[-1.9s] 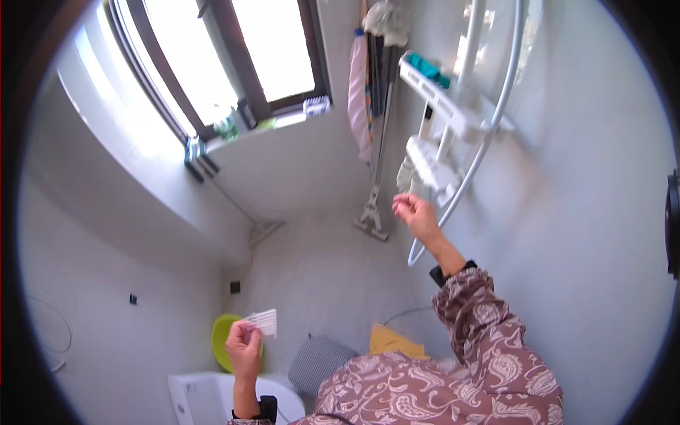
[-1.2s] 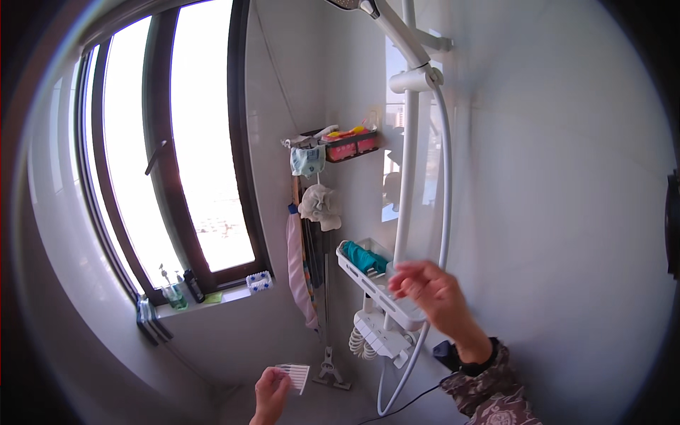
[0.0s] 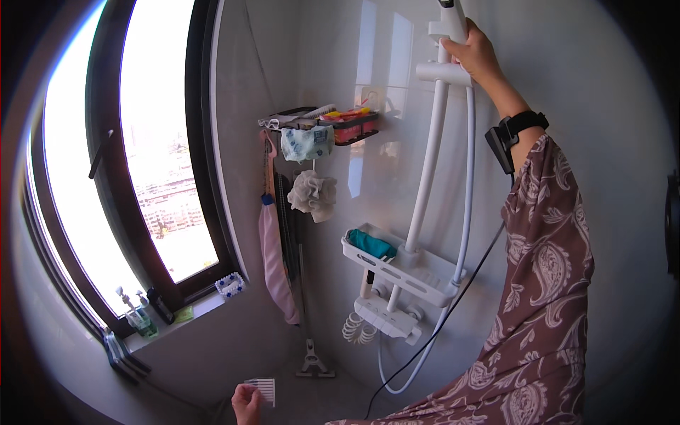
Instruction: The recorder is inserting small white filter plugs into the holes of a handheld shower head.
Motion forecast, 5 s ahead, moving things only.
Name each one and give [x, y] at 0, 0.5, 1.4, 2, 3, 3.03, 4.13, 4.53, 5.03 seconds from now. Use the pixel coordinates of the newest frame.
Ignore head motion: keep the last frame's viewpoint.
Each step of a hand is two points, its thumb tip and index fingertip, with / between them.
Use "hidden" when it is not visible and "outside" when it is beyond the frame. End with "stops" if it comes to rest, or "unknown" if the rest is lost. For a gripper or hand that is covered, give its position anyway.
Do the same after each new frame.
white handheld shower head with black face: [452, 13] [443, 71] [401, 232] [350, 347] [298, 343] [292, 342] [171, 407] [159, 418] [162, 420]
strip of small white plugs: [261, 391] [263, 391] [289, 407] hidden hidden hidden hidden hidden hidden
small clear plastic bag: [261, 391] [263, 391] [289, 407] hidden hidden hidden hidden hidden hidden
left hand: [256, 391]/[253, 391] [257, 392]/[255, 391] [284, 409]/[281, 407] [409, 263]/[419, 255] [321, 350]/[326, 354] [315, 348]/[321, 352] [196, 405]/[199, 409] [181, 416]/[185, 420] [190, 412]/[192, 421]
right hand: [440, 39]/[449, 26] [355, 47]/[384, 33] [453, 255]/[466, 239] [365, 370]/[373, 358] [335, 379]/[336, 367] [334, 380]/[335, 370] outside outside outside

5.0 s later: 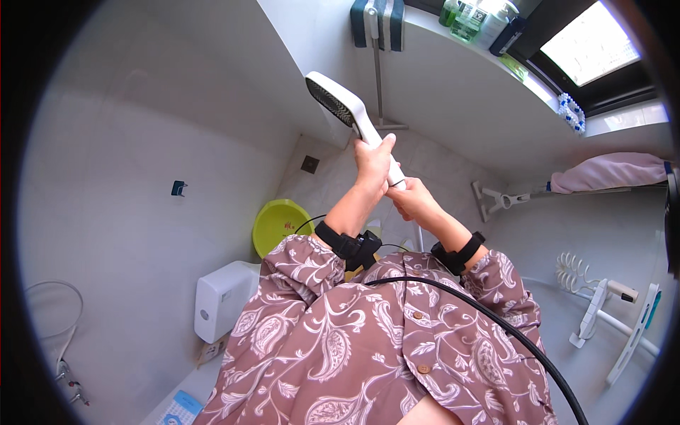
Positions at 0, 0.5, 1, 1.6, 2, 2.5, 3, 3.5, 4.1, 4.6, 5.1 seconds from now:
white handheld shower head with black face: [353, 115] [376, 116] [396, 120] [514, 216] [517, 248] [514, 248] [506, 262] [498, 282] [558, 262] [568, 255] [544, 265]
strip of small white plugs: hidden hidden hidden hidden hidden [597, 272] [503, 272] [427, 268] [461, 248] [422, 184] hidden
small clear plastic bag: hidden hidden hidden hidden hidden [597, 272] [503, 272] [427, 268] [461, 248] [422, 184] hidden
left hand: [391, 131]/[379, 138] [414, 141]/[397, 138] [421, 141]/[423, 147] [522, 247]/[516, 235] [652, 264]/[657, 262] [652, 257]/[652, 251] [607, 160]/[602, 151] [420, 266]/[427, 262] [450, 253]/[464, 245] [422, 192]/[417, 186] unknown
right hand: [384, 187]/[395, 197] [397, 191]/[409, 196] [413, 194]/[431, 206] [497, 251]/[494, 257] [502, 285]/[504, 286] [504, 287]/[506, 287] [493, 297]/[494, 301] [495, 319]/[493, 320] [537, 307]/[536, 313] [541, 290]/[541, 294] [521, 307]/[520, 305]

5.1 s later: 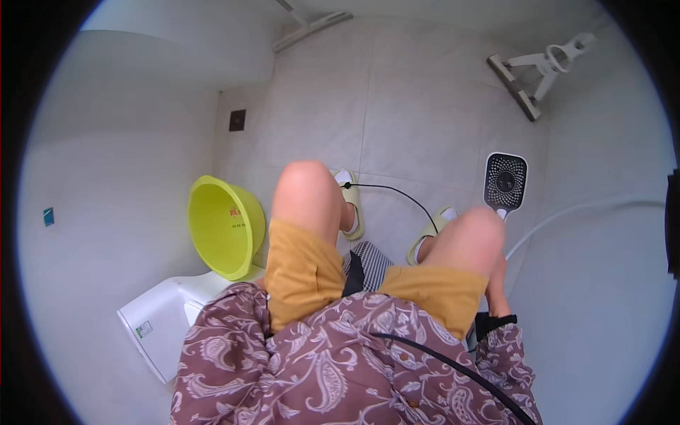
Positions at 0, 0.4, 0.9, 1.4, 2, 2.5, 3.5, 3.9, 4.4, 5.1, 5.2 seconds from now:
white handheld shower head with black face: [504, 193] [442, 170] [320, 169] [418, 192] [372, 186] [425, 157] [331, 281] [338, 273] [332, 277] [314, 258] [314, 258]
strip of small white plugs: hidden hidden hidden hidden hidden hidden [258, 255] [275, 254] [274, 259] [287, 258] [293, 259]
small clear plastic bag: hidden hidden hidden hidden hidden hidden [256, 256] [273, 254] [272, 259] [285, 258] [290, 259]
right hand: [484, 250]/[485, 247] [463, 296]/[471, 296] [381, 241]/[392, 256] [454, 244]/[461, 245] [436, 247]/[445, 243] [463, 224]/[472, 219] [376, 288]/[399, 280] [364, 283]/[382, 273] [354, 289]/[371, 278] [370, 285]/[385, 272] [406, 249]/[420, 241]

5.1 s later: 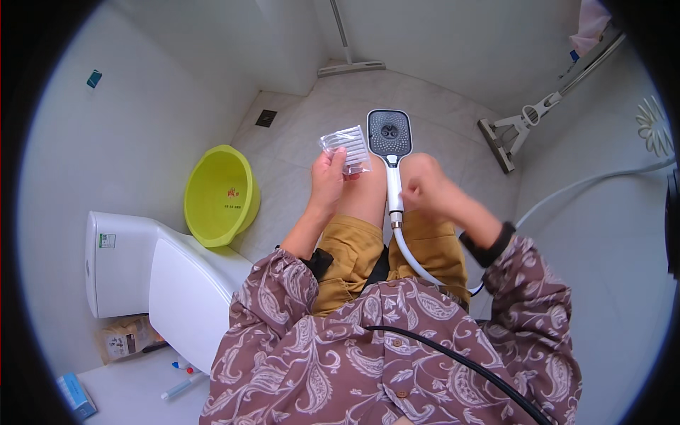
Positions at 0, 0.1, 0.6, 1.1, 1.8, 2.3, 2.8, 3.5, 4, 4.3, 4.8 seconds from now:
strip of small white plugs: [348, 150] [354, 149] [365, 146] [378, 157] [364, 149] [367, 145] [367, 142] [374, 162] [374, 167] [376, 162] [375, 161]
small clear plastic bag: [346, 150] [352, 149] [363, 146] [376, 157] [362, 149] [366, 146] [367, 143] [374, 162] [374, 167] [376, 162] [375, 161]
left hand: [340, 148]/[350, 147] [349, 147]/[358, 147] [366, 141]/[377, 142] [371, 156]/[372, 153] [338, 142]/[340, 140] [344, 148]/[349, 151] [343, 150]/[348, 146] [363, 155]/[362, 141] [356, 152]/[358, 151] [352, 156]/[356, 159] [368, 174]/[363, 167]
right hand: [405, 196]/[415, 190] [434, 162]/[442, 163] [560, 31]/[564, 29] [382, 152]/[385, 141] [387, 145]/[380, 139] [389, 142]/[387, 145] [389, 146]/[386, 145] [382, 155]/[374, 153] [380, 160]/[370, 159] [386, 157]/[375, 155] [386, 155]/[378, 155]

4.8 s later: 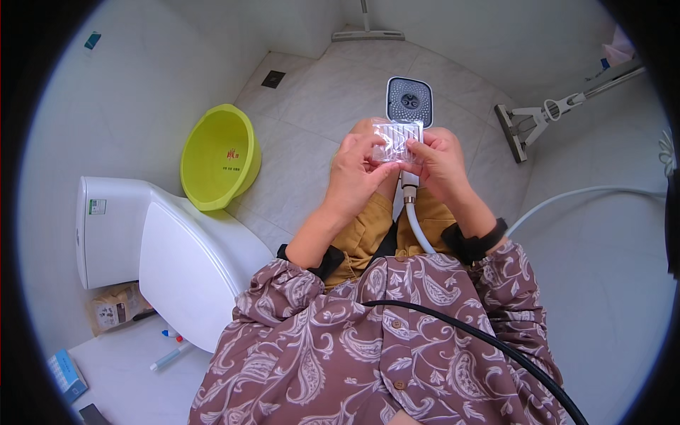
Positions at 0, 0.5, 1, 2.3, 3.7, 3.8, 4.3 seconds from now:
strip of small white plugs: [396, 142] [394, 143] [389, 158] [376, 164] [334, 187] [326, 189] [290, 204]
small clear plastic bag: [396, 142] [391, 143] [389, 157] [375, 163] [273, 190] [207, 215] [195, 256]
left hand: [387, 157]/[382, 148] [353, 136]/[356, 138] [374, 144]/[371, 143] [357, 138]/[360, 139] [274, 178]/[273, 167] [199, 216]/[194, 207] [183, 259]/[181, 256]
right hand: [409, 138]/[400, 136] [398, 146]/[390, 139] [397, 154]/[390, 146] [407, 148]/[400, 149] [376, 153]/[374, 157] [369, 153]/[370, 159] [341, 162]/[341, 168]

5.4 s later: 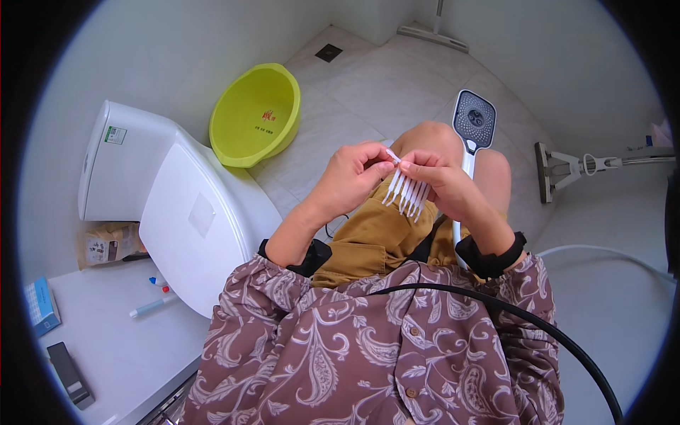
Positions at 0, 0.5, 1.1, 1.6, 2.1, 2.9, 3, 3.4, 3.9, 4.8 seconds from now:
white handheld shower head with black face: [472, 136] [472, 136] [472, 136] [472, 136] [465, 133] [485, 112] [484, 120] [439, 140] [426, 133] [437, 133]
strip of small white plugs: [409, 188] [412, 193] [271, 166] [217, 207] [206, 214] stops
single small white plug: [391, 187] hidden hidden hidden [370, 126] [475, 85] [473, 94] [409, 130] [392, 114] [426, 113]
left hand: [392, 165]/[395, 166] [362, 159]/[365, 156] [264, 168]/[264, 171] [209, 217]/[203, 220] [371, 128]/[374, 130] [471, 72]/[472, 76] [466, 82]/[468, 85] [396, 125]/[399, 123] [380, 110]/[381, 106] [427, 117]/[431, 114]
right hand: [402, 161]/[400, 170] [403, 166]/[403, 175] [451, 141]/[443, 135] [478, 175]/[484, 159] [489, 125]/[505, 124] [494, 93]/[481, 95] [487, 105]/[479, 112] [467, 176]/[463, 144] [430, 160]/[449, 130] [434, 157]/[450, 128]

